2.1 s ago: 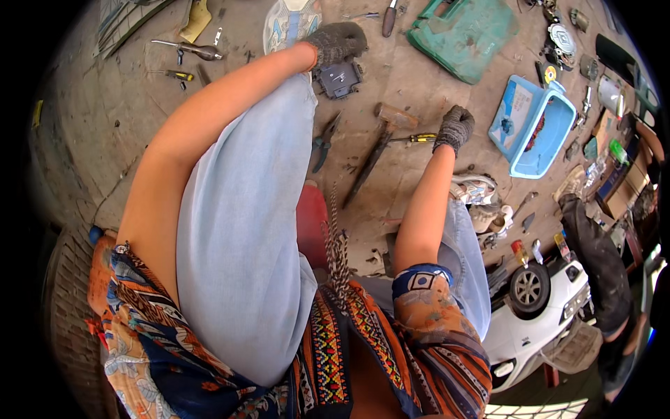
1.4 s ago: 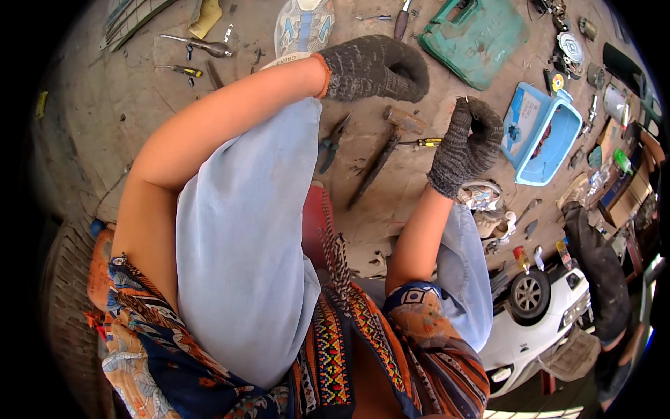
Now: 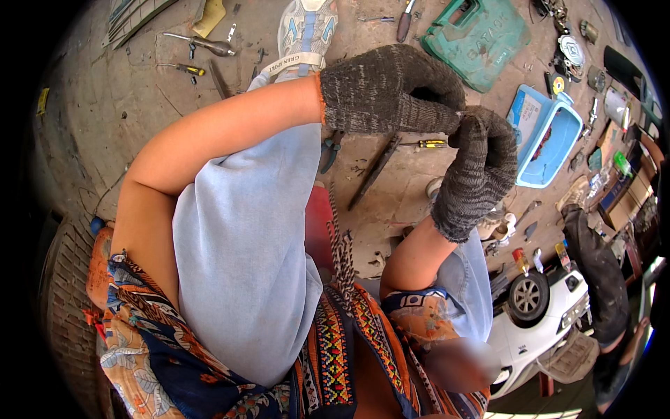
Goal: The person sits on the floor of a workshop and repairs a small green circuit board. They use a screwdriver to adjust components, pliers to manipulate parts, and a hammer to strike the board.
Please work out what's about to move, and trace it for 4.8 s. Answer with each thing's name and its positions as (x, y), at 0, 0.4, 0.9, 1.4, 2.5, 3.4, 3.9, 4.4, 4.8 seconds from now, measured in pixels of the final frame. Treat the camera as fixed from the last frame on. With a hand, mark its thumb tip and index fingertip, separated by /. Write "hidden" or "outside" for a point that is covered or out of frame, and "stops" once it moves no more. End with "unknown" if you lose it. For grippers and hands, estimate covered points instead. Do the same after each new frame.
small green circuit board: hidden hidden hidden hidden hidden (209, 250) (253, 416) (286, 388) (275, 380)
left hand: (447, 127)/(454, 108) (438, 115)/(441, 104) (421, 68)/(431, 58) (367, 83)/(364, 78) (283, 112)/(282, 99) (202, 256)/(181, 240) (239, 398)/(211, 413) (287, 402)/(255, 400) (272, 383)/(252, 396)
right hand: (469, 121)/(475, 116) (450, 121)/(464, 114) (470, 44)/(466, 40) outside (344, 150)/(346, 147) outside (276, 413)/(280, 417) (324, 390)/(332, 378) (322, 383)/(295, 372)

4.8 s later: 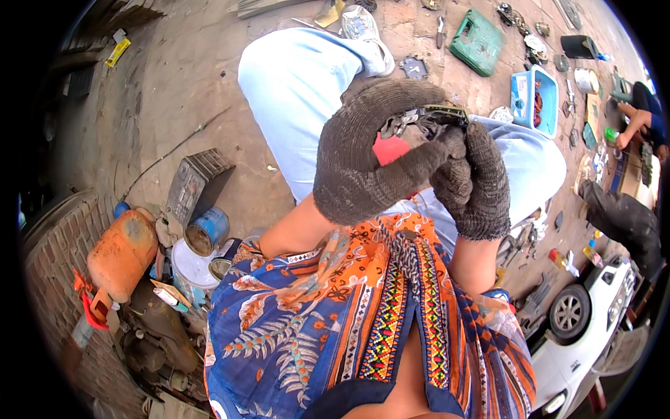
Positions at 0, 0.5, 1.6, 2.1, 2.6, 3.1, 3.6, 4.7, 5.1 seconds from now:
small green circuit board: (438, 115) (422, 110) (432, 112) (446, 97) (447, 86) (445, 83) (435, 118) (454, 137) (451, 134)
left hand: (429, 142)/(428, 95) (411, 114)/(411, 94) (409, 110)/(420, 96) (430, 102)/(432, 79) (430, 88)/(429, 71) (432, 84)/(431, 72) (430, 107)/(423, 84) (456, 161)/(453, 136) (450, 170)/(451, 131)
right hand: (476, 135)/(447, 137) (433, 148)/(438, 136) (462, 109)/(456, 139) (458, 126)/(452, 123) (459, 114)/(472, 110) (472, 100)/(471, 102) (443, 122)/(438, 118) (448, 153)/(462, 124) (446, 156)/(466, 117)

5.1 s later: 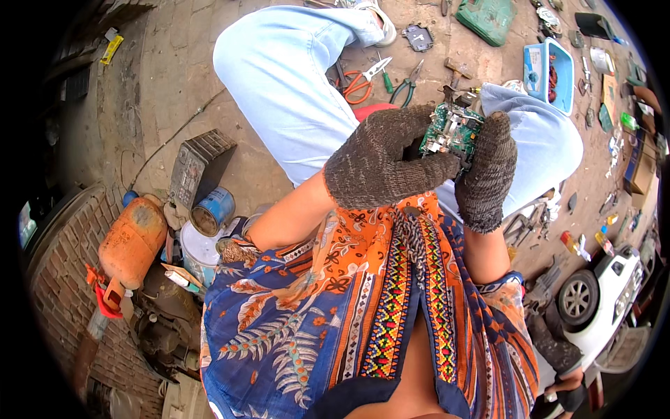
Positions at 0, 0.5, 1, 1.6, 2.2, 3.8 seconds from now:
small green circuit board: (453, 132) (467, 133) (463, 128) (489, 146) (467, 97) (427, 48)
left hand: (449, 182)/(454, 132) (439, 190)/(446, 144) (428, 172)/(444, 149) (422, 130)/(416, 190) (422, 120)/(433, 98) (397, 72)/(408, 56)
right hand: (447, 150)/(473, 111) (462, 145)/(498, 113) (449, 143)/(478, 98) (471, 126)/(467, 111) (459, 104)/(460, 92) (430, 71)/(427, 50)

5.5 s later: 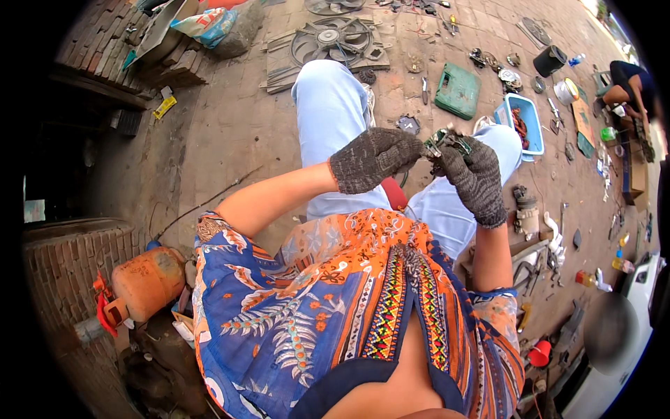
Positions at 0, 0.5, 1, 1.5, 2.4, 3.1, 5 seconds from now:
small green circuit board: (446, 144) (474, 117) (435, 109) (417, 104) (430, 118) (452, 146) (448, 151)
left hand: (416, 161)/(414, 162) (433, 127)/(439, 127) (422, 140)/(413, 119) (392, 133)/(398, 117) (412, 145)/(414, 143) (415, 142)/(423, 149) (424, 139)/(428, 148)
right hand: (438, 161)/(440, 139) (488, 118)/(466, 126) (444, 111)/(439, 118) (428, 112)/(435, 98) (489, 113)/(452, 80) (462, 127)/(439, 114) (453, 140)/(438, 119)

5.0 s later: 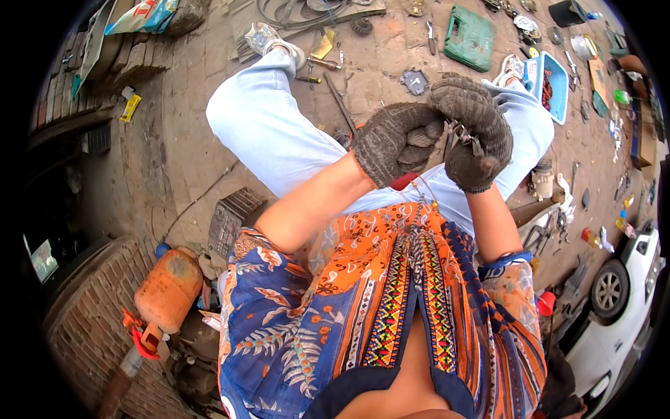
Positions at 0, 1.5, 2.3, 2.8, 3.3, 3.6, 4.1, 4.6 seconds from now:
small green circuit board: (459, 135) hidden (439, 149) (456, 128) (473, 124) (469, 123) (488, 135) (482, 120)
left hand: (427, 116)/(432, 128) (427, 128)/(449, 137) (424, 173)/(433, 166) (433, 133)/(438, 127) (451, 139)/(449, 131) (444, 151)/(447, 134) (446, 127)/(445, 159) (450, 135)/(444, 115)
right hand: (467, 128)/(446, 95) (428, 194)/(419, 165) (446, 116)/(423, 136) (481, 119)/(456, 108) (520, 106)/(484, 97) (505, 100)/(459, 100) (554, 120)/(500, 129) (527, 100)/(485, 89)

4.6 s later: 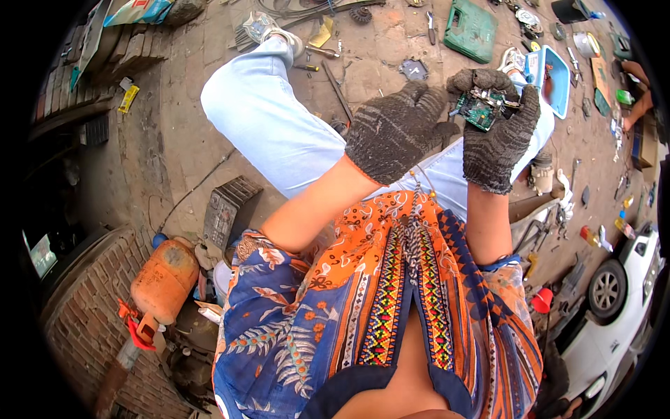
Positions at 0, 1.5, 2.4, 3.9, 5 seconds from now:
small green circuit board: (481, 109) (449, 126) (447, 119) (363, 75) (353, 52)
green-handled screwdriver: hidden hidden hidden (425, 119) (415, 78)
left hand: (447, 124)/(441, 103) (448, 157)/(438, 128) (413, 111)/(418, 104) (335, 53)/(356, 34) (306, 31)/(345, 23)
right hand: (527, 89)/(483, 77) (452, 122)/(459, 90) (449, 107)/(448, 77) (419, 120)/(426, 119) (417, 79)/(411, 57)

